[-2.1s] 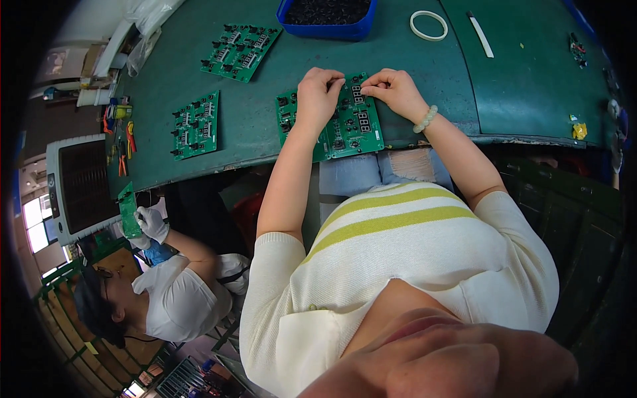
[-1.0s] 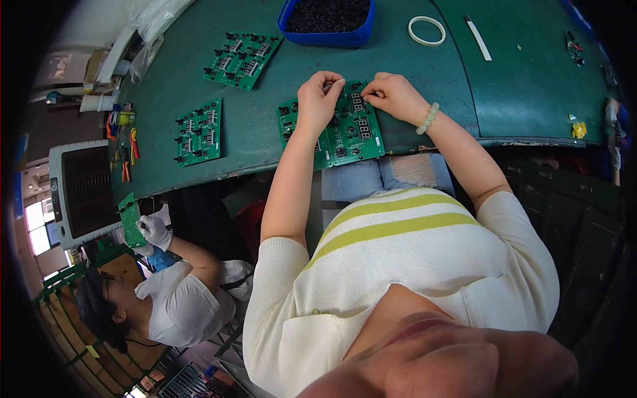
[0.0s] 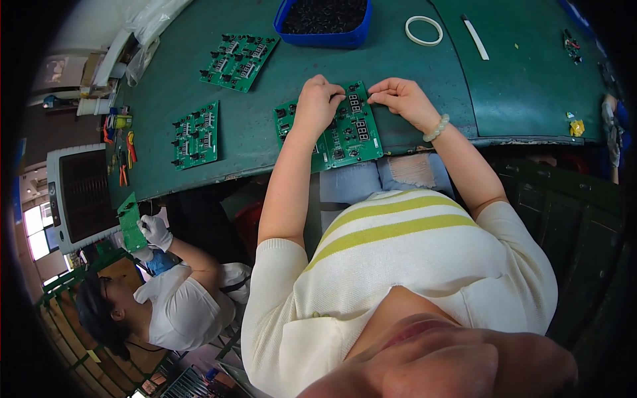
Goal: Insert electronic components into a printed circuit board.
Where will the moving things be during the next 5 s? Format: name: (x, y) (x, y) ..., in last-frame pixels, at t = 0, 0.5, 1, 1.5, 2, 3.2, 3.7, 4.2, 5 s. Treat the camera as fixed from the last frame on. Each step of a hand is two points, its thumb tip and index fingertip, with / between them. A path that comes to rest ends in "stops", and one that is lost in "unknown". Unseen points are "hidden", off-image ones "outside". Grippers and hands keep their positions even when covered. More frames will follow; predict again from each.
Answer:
left hand: (342, 98)/(342, 92) (328, 91)/(331, 83) (336, 110)/(336, 103) (343, 116)/(345, 111) (343, 119)/(344, 114) (255, 178)/(265, 183) (303, 169)/(311, 166) (304, 165)/(313, 162) (322, 165)/(324, 158)
right hand: (376, 94)/(370, 92) (367, 103)/(367, 98) (367, 105)/(367, 101) (382, 82)/(380, 82) (376, 93)/(374, 92) (378, 95)/(374, 89) (362, 139)/(348, 116) (369, 112)/(360, 96) (364, 87)/(359, 92)

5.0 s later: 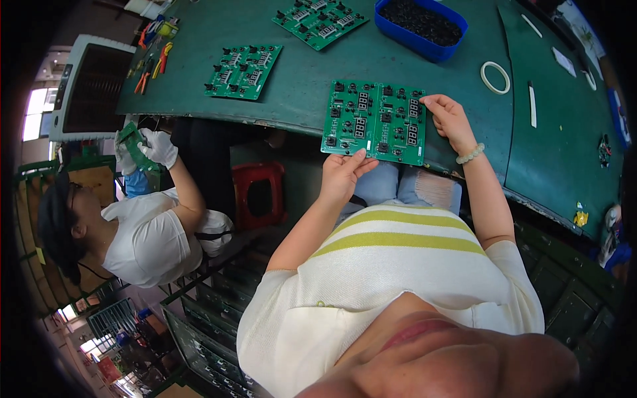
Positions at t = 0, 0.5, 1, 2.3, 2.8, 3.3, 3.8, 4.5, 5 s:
green circuit board: (375, 121) (328, 112) (296, 110) (181, 346) (178, 329) (190, 358) hidden hidden hidden
green circuit board: (320, 20) (320, 20) (320, 20) (320, 20) (320, 20) (320, 20) (320, 20) (320, 20) (358, 14)
left hand: (362, 150)/(366, 145) (320, 150)/(321, 140) (298, 150)/(297, 140) (194, 363)/(194, 360) (179, 345)/(180, 346) (180, 332)/(172, 328) (190, 332)/(185, 341) (202, 146)/(203, 151) (353, 47)/(333, 20)
right hand: (431, 100)/(422, 102) (396, 69)/(393, 69) (404, 64)/(398, 65) (435, 47)/(431, 46) (446, 40)/(441, 39) (438, 42)/(435, 42) (432, 44)/(430, 42) (418, 64)/(415, 65) (431, 58)/(428, 54)

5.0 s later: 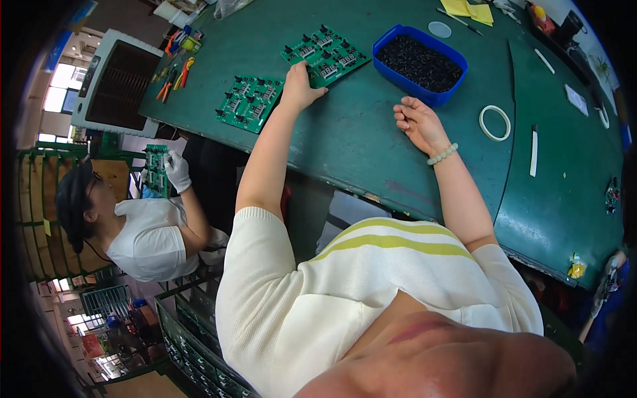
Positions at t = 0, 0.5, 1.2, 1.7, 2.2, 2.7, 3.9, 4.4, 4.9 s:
green circuit board: (326, 57) (328, 72) (214, 140) (140, 344) (166, 335) (165, 326) hidden hidden hidden
green circuit board: (249, 102) (249, 102) (249, 102) (249, 102) (249, 102) (249, 102) (283, 159) (375, 181) (361, 187)
left hand: (325, 92)/(306, 62) (349, 100)/(309, 65) (261, 180)/(238, 191) (148, 329)/(148, 348) (171, 320)/(168, 334) (166, 322)/(163, 332) (308, 183)/(301, 161) (397, 229)/(398, 211) (281, 235)/(271, 225)
right hand: (405, 106)/(403, 101) (409, 94)/(402, 93) (406, 96)/(398, 93) (404, 85)/(395, 82) (415, 83)/(407, 80) (423, 92)/(413, 84) (407, 60)/(404, 77) (382, 72)/(400, 66) (380, 77)/(397, 74)

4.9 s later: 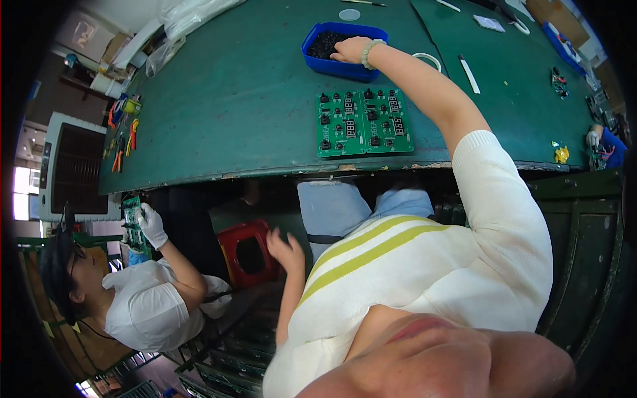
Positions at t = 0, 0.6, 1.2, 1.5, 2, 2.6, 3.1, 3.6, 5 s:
handful of small black components: hidden (357, 29) (367, 29) (367, 43) (368, 67) (368, 102) (380, 65) (410, 91) hidden
left hand: (290, 235)/(278, 228) (299, 241)/(297, 235) (311, 237)/(311, 232) (294, 219)/(288, 214) (312, 91)/(325, 88) (359, 94)/(361, 98) (311, 105)/(314, 98) (294, 98)/(301, 96) (329, 104)/(326, 104)
right hand: (333, 58)/(344, 54) (350, 20)/(352, 26) (356, 23)/(362, 29) (375, 14)/(378, 17) (361, 32)/(370, 48) (367, 74)/(370, 92) (382, 47)/(382, 61) (402, 78)/(395, 76) (392, 94)/(390, 90)

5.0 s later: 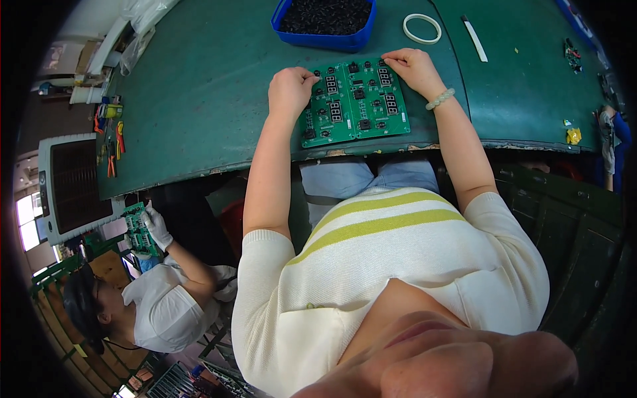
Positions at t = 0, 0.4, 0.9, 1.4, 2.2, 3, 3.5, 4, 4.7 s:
green circuit board: (353, 101) (356, 119) stops
handful of small black components: hidden hidden (425, 79) (423, 82) (419, 86) (421, 91) (423, 94) (426, 91) (430, 88)
left hand: (316, 79)/(312, 79) (317, 97)/(313, 96) (281, 96)/(284, 86) (302, 103)/(304, 100) (324, 96)/(321, 92) (323, 96)/(321, 90) (287, 94)/(289, 85) (292, 115)/(300, 111) (317, 106)/(314, 108)
right hand: (389, 62)/(386, 57) (393, 79)/(390, 74) (425, 66)/(411, 59) (420, 69)/(410, 69) (406, 87)/(405, 79) (400, 94)/(398, 89) (404, 94)/(401, 90) (402, 96)/(399, 91) (431, 73)/(420, 68)

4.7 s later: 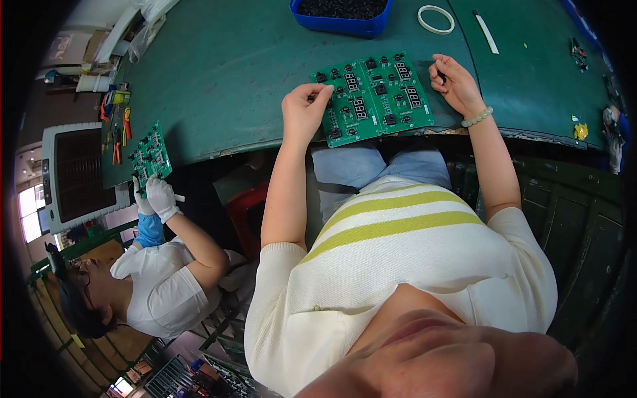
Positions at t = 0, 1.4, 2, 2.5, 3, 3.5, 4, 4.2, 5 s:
handful of small black components: (441, 77) hidden (439, 78) (433, 75) (428, 73) (426, 74) (430, 64) (429, 70) hidden
left hand: (331, 89)/(328, 92) (339, 97)/(333, 94) (343, 99)/(333, 95) (342, 100)/(334, 100) (299, 96)/(303, 94) (320, 89)/(320, 87) (342, 90)/(342, 85) (343, 100)/(342, 95) (345, 106)/(344, 101)
right hand: (442, 61)/(431, 57) (418, 86)/(418, 81) (436, 67)/(426, 60) (427, 64)/(419, 66) (414, 75)/(412, 70) (415, 76)/(413, 70) (426, 65)/(417, 58) (425, 59)/(415, 54) (404, 68)/(400, 68)

